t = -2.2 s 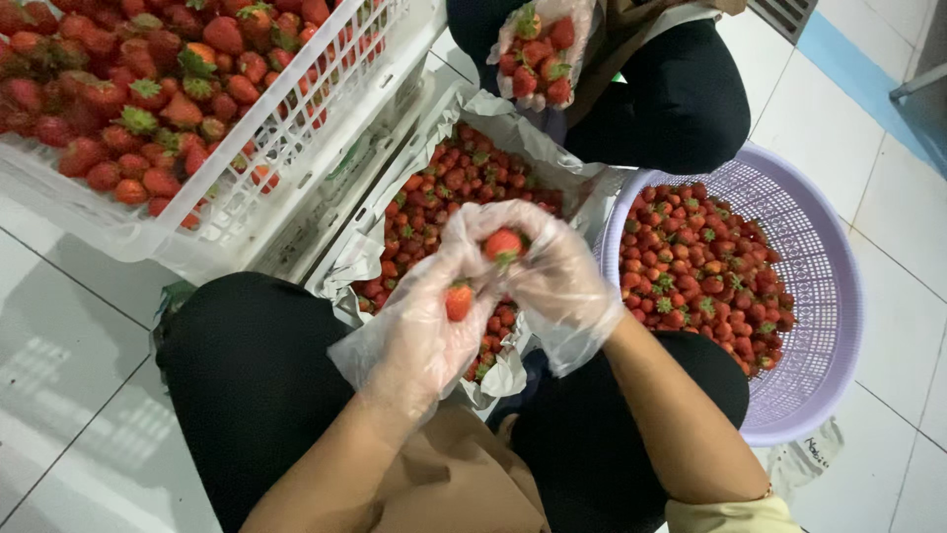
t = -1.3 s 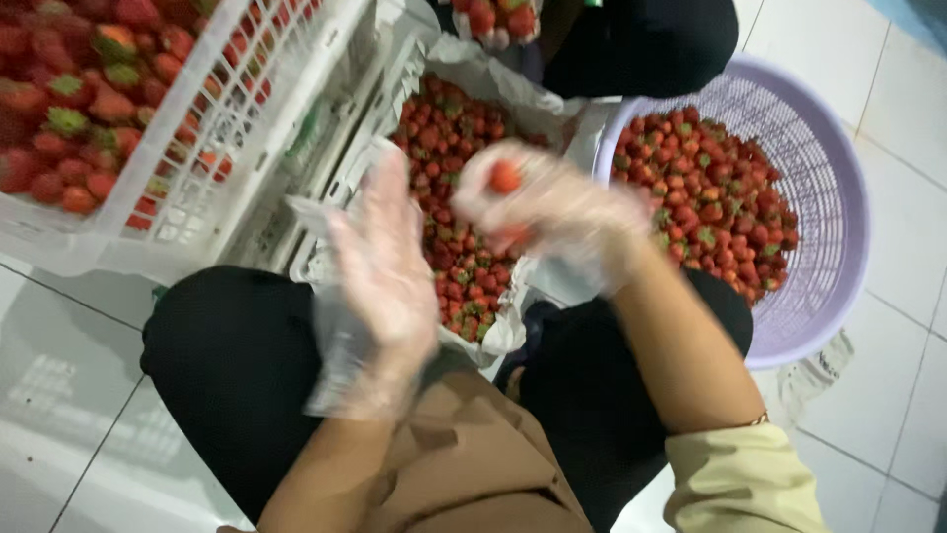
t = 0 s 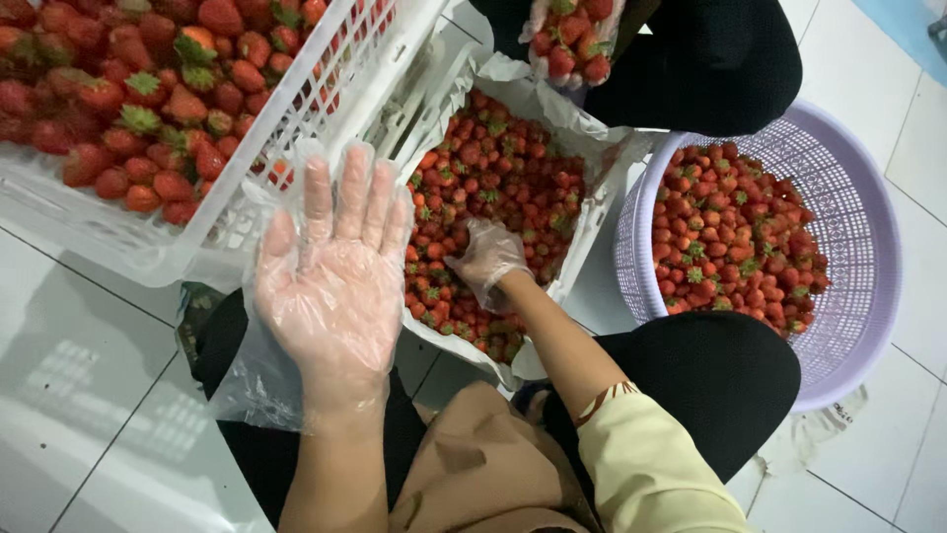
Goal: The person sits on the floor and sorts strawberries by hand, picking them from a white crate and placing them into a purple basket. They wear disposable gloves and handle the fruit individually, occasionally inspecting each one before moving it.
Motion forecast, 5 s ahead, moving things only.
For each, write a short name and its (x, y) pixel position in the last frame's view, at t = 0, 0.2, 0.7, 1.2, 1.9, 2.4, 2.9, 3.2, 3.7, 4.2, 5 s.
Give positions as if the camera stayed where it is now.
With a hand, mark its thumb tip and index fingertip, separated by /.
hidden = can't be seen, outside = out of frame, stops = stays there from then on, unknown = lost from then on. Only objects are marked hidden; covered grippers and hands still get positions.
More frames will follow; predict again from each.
handful of strawberries: hidden hidden hidden hidden (491, 211) (487, 248) (494, 253) (477, 251) (456, 250) (478, 253) (485, 262)
red strawberry: hidden hidden hidden hidden hidden hidden hidden hidden (563, 217) (588, 212) (602, 237)
left hand: (273, 217)/(316, 158) (283, 211)/(325, 158) (295, 205)/(333, 154) (303, 199)/(343, 155) (347, 193)/(386, 168) (429, 204)/(463, 170) (442, 216)/(475, 193) (421, 214)/(451, 177) (404, 216)/(433, 184) (432, 217)/(461, 177) (446, 214)/(486, 173)
right hand: (443, 260)/(468, 218) (445, 276)/(464, 224) (457, 286)/(459, 237) (454, 285)/(457, 237) (491, 219)/(490, 192) (461, 275)/(470, 236) (625, 210)/(556, 212) (539, 264)/(547, 223) (593, 201)/(564, 192) (546, 227)/(543, 211) (587, 177)/(574, 193)

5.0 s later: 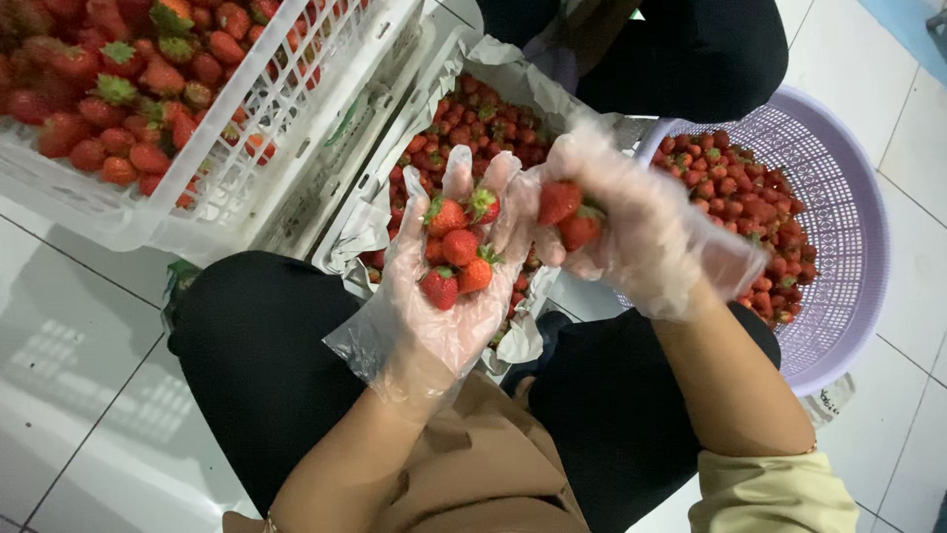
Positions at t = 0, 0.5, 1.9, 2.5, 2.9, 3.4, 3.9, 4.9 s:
handful of strawberries: (459, 249) (464, 260) (466, 254) (463, 257) (476, 255) (468, 267) (433, 255) (449, 268)
left hand: (418, 196)/(462, 155) (433, 194)/(483, 153) (432, 195)/(474, 154) (435, 200)/(470, 158) (449, 209)/(490, 169) (427, 194)/(487, 156) (399, 186)/(461, 138) (477, 228)/(501, 169)
right hand: (563, 160)/(552, 178) (557, 146)/(557, 212) (646, 114)/(658, 128) (539, 189)/(513, 201) (515, 190)/(498, 185) (528, 199)/(514, 220) (510, 243)/(494, 241) (477, 241)/(491, 204)

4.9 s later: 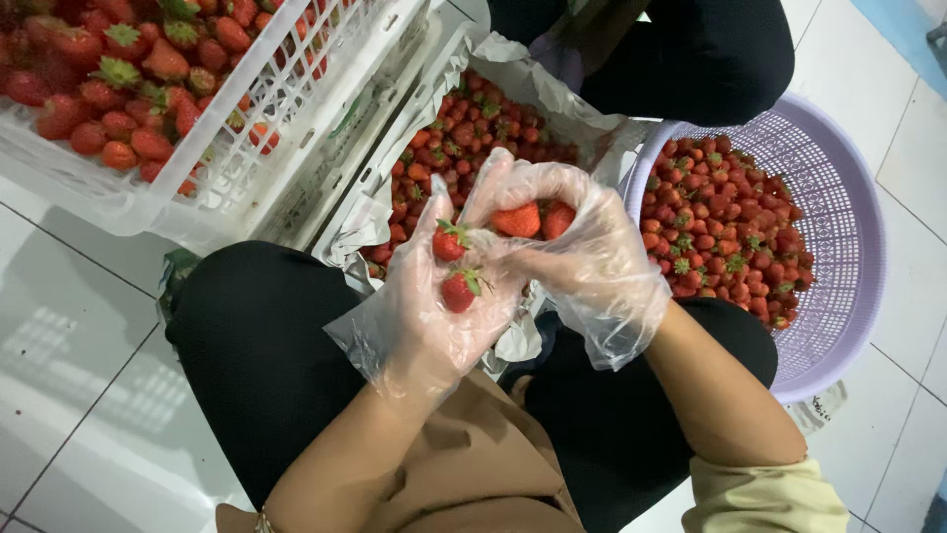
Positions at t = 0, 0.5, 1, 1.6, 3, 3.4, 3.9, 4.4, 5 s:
handful of strawberries: (456, 266) (464, 273) (463, 269) (490, 231) hidden hidden hidden hidden hidden
left hand: (487, 228)/(510, 168) (435, 190)/(464, 142) (427, 202)/(452, 143) (429, 268)/(438, 195) (257, 193)/(307, 115) (257, 192)/(304, 118) (262, 191)/(303, 120) (269, 185)/(316, 121) (282, 184)/(332, 122)
right hand: (484, 240)/(501, 204) (545, 203)/(550, 197) (495, 223)/(498, 194) (461, 238)/(473, 211) (444, 261)/(463, 229) (453, 286)/(463, 252) (448, 292)/(465, 261) (442, 298)/(459, 257) (444, 302)/(458, 260)

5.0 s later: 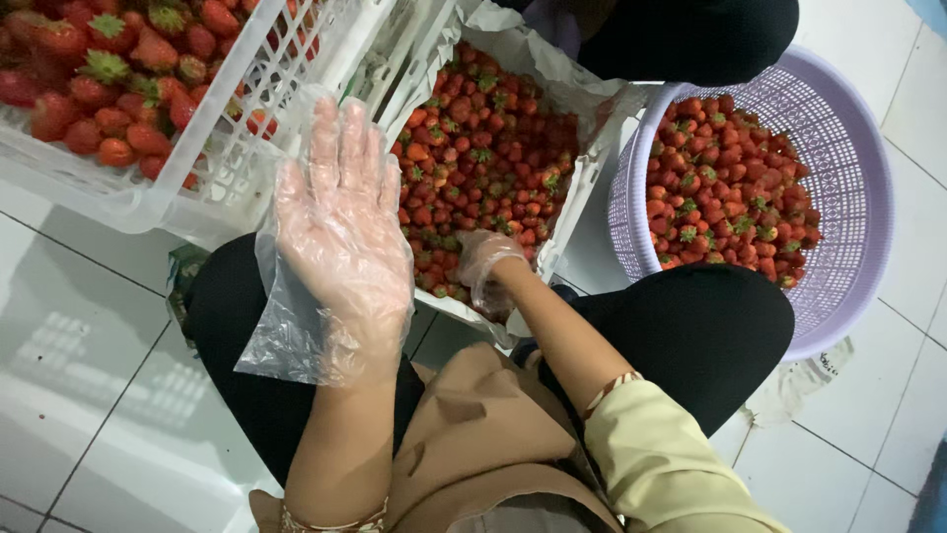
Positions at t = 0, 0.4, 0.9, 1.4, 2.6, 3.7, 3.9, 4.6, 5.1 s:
handful of strawberries: hidden hidden (504, 169) (477, 205) (479, 202) (493, 210) stops
pale yellowish strawberry: hidden hidden hidden hidden hidden (544, 165) (569, 149) hidden hidden
left hand: (283, 169)/(327, 101) (289, 168)/(332, 103) (385, 162)/(411, 139) (435, 171)/(481, 139) (429, 160)/(467, 119) (448, 166)/(486, 127) (447, 168)/(492, 125) (450, 166)/(494, 127) (449, 163)/(493, 117)
right hand: (454, 280)/(465, 237) (463, 284)/(469, 263) (500, 158)/(485, 131) (482, 250)/(455, 190) (636, 176)/(599, 179) (549, 145)/(531, 149) (587, 113)/(553, 130) (550, 207)/(554, 192) (551, 165)/(553, 193)

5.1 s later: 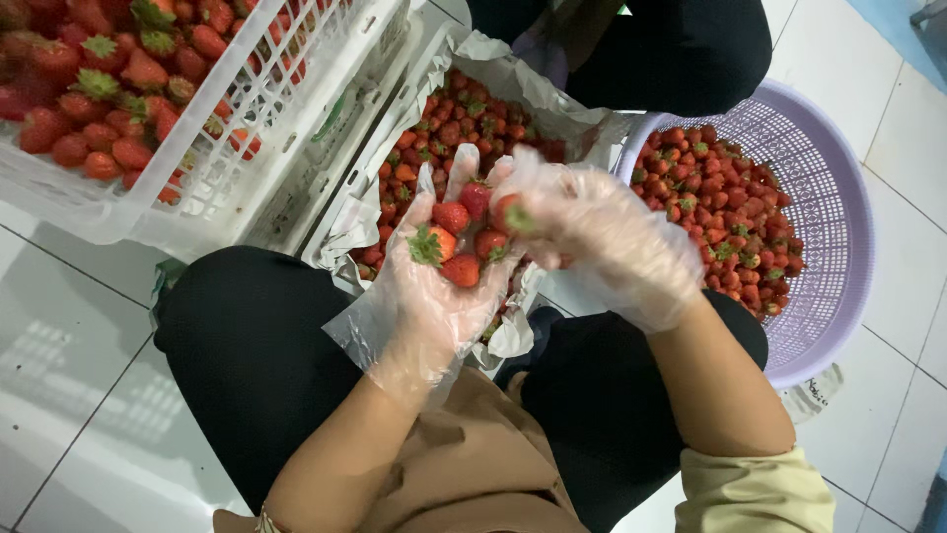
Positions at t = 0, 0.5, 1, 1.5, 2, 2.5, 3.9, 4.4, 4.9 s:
pale yellowish strawberry: hidden (575, 228) (592, 230) (607, 232) hidden hidden hidden hidden hidden
left hand: (423, 190)/(466, 147) (418, 193)/(461, 153) (417, 188)/(462, 146) (409, 190)/(459, 145) (413, 186)/(468, 139) (437, 192)/(495, 177) (439, 186)/(499, 158) (437, 190)/(499, 156) (431, 188)/(492, 148)
right hand: (516, 195)/(520, 222) (582, 122)/(539, 184) (490, 207)/(501, 209) (611, 148)/(570, 148) (646, 173)/(672, 177) (503, 235)/(495, 195) (589, 124)/(544, 160) (601, 104)/(540, 165) (483, 284)/(507, 255)

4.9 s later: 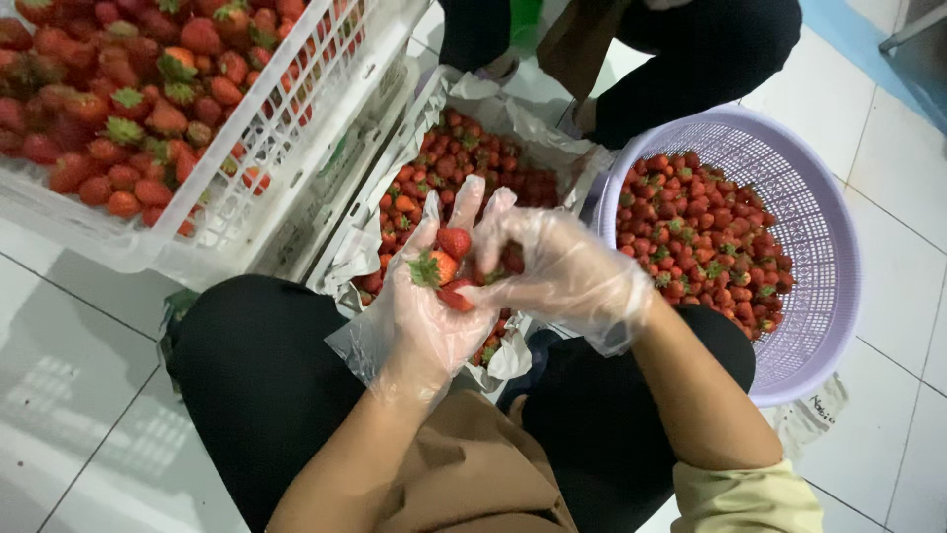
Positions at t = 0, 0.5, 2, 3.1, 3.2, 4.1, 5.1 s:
handful of strawberries: (448, 269) (441, 275) (444, 285) (441, 282) (441, 284) (399, 276) (449, 302)
left hand: (422, 219)/(476, 181) (421, 220)/(466, 189) (430, 215)/(489, 189) (426, 223)/(478, 192) (423, 222)/(475, 194) (369, 217)/(401, 188) (421, 221)/(486, 202)
right hand: (473, 304)/(493, 276) (534, 172)/(496, 208) (550, 169)/(514, 244) (523, 185)/(526, 201) (517, 205)/(516, 185) outside (528, 206)/(516, 216)

